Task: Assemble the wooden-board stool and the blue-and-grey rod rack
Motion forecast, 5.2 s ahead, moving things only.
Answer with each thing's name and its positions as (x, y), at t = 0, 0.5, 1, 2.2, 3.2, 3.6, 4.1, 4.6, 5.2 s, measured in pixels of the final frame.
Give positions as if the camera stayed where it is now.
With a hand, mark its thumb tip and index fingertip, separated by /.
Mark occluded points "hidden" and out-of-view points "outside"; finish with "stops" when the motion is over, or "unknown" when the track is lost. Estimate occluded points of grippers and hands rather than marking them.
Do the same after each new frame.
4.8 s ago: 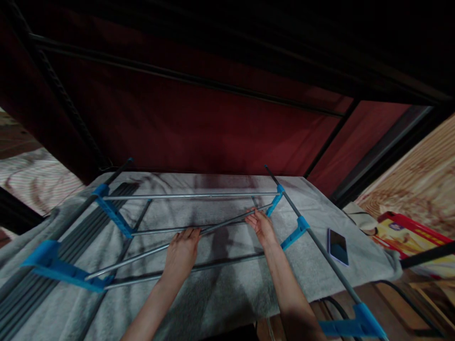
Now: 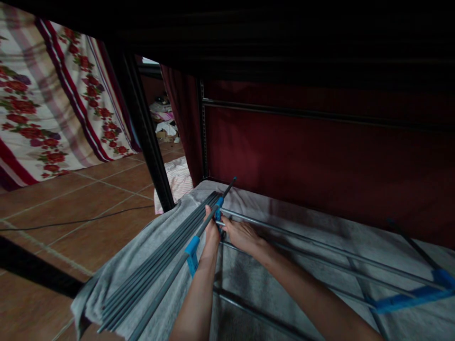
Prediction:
blue-and-grey rod rack frame: (277, 279) (277, 282) (276, 279) (276, 282) (279, 284) (282, 286) (282, 287) stops
left hand: (208, 207)/(216, 210) (211, 206)/(217, 207) (210, 206)/(218, 214) (217, 209)/(221, 216) (216, 209)/(220, 217) (209, 204)/(224, 210) (213, 201)/(223, 210) stops
right hand: (224, 229)/(220, 218) (222, 224)/(222, 220) (228, 229)/(218, 216) (226, 226)/(223, 225) (226, 229)/(223, 223) (247, 216)/(246, 206) (248, 222)/(243, 218) (248, 222)/(243, 220) (244, 221)/(244, 221)

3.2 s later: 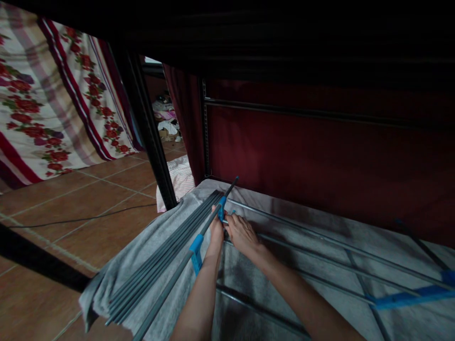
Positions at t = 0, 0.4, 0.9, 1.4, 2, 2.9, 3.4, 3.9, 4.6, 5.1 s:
blue-and-grey rod rack frame: (280, 280) (283, 282) (283, 283) (284, 285) (285, 286) (283, 279) (298, 289) (311, 291) (300, 286) (300, 286)
grey metal rod: (309, 231) (310, 232) (311, 238) (313, 240) (312, 239) (305, 236) (316, 239) (317, 239) (310, 235) (309, 235)
left hand: (219, 207)/(222, 215) (212, 202)/(226, 209) (216, 199)/(225, 208) (216, 199)/(224, 209) (218, 200)/(223, 212) (217, 198)/(226, 206) (240, 230)/(232, 220) (342, 259)/(342, 246) (344, 251)/(334, 248) (344, 250)/(335, 246)
right hand: (228, 227)/(226, 220) (249, 214)/(248, 204) (250, 219)/(245, 216) (250, 220)/(245, 218) (246, 219)/(246, 219) (248, 220)/(247, 216) (318, 208)/(313, 207) outside/(451, 272) (443, 267)/(423, 266) (446, 267)/(427, 267)

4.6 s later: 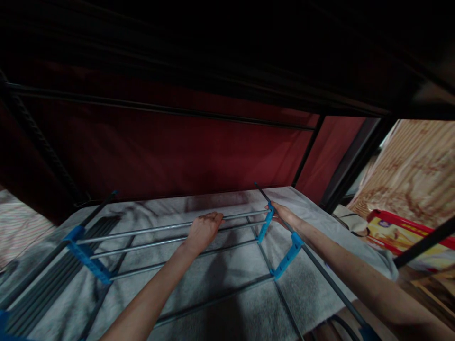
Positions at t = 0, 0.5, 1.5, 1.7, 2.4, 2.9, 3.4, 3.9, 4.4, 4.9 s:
blue-and-grey rod rack frame: (206, 268) (206, 268) (202, 270) (203, 271) (186, 287) (179, 289) stops
grey metal rod: (199, 223) (198, 223) (192, 226) (193, 225) (184, 231) stops
left hand: (223, 221)/(220, 222) (223, 221)/(221, 221) (220, 223)/(219, 223) (220, 223)/(219, 224) (184, 198)/(184, 195) (56, 252)/(80, 237) (73, 260)/(82, 257) (82, 253)/(89, 249) (78, 250)/(90, 246) (70, 229)/(86, 229)
right hand: (271, 203)/(265, 207) (271, 202)/(266, 207) (267, 204)/(263, 208) (267, 204)/(262, 208) (258, 221)/(256, 219) (261, 220)/(257, 217) stops

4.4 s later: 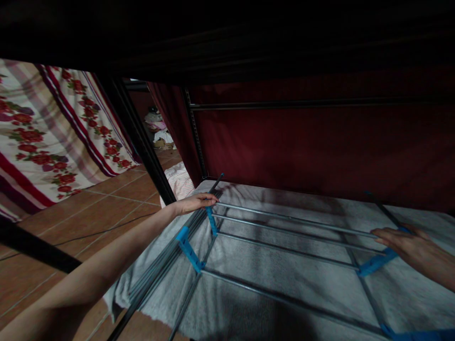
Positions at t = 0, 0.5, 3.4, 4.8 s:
blue-and-grey rod rack frame: (277, 266) (278, 266) (280, 283) (275, 275)
left hand: (216, 205)/(219, 204) (212, 190)/(216, 193) (268, 200)/(267, 196) (284, 250)/(284, 247)

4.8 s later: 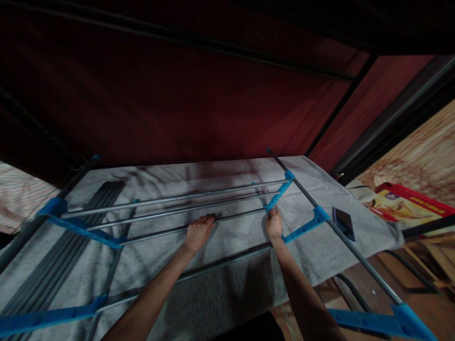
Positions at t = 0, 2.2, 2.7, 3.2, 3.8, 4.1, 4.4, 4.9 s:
blue-and-grey rod rack frame: (210, 251) (205, 244) (205, 244) (203, 246) (195, 256) (199, 249) stops
left hand: (214, 224)/(215, 221) (197, 231)/(193, 232) (196, 231)/(193, 233) (182, 236)/(185, 234) (68, 231)/(52, 221) (56, 225)/(67, 215) (60, 223)/(74, 217) (66, 222)/(75, 213)

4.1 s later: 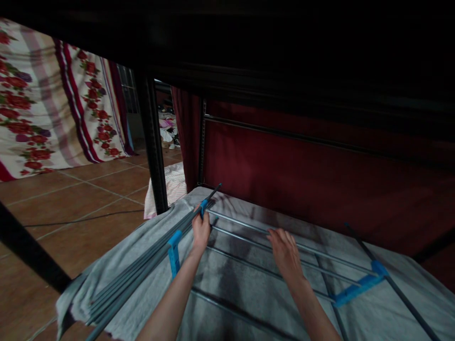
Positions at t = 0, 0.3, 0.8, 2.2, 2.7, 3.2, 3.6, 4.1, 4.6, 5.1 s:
blue-and-grey rod rack frame: (259, 285) (259, 285) (260, 286) (261, 287) (261, 286) (260, 287) (260, 285) (265, 283) (275, 285) (274, 283)
left hand: (206, 212)/(209, 209) (207, 212)/(210, 212) (207, 213)/(210, 210) (206, 213)/(211, 213) (208, 215)/(209, 208) (208, 213)/(210, 209) (209, 214)/(210, 209) (209, 213)/(209, 218) (217, 230)/(213, 211) (227, 222)/(234, 217)

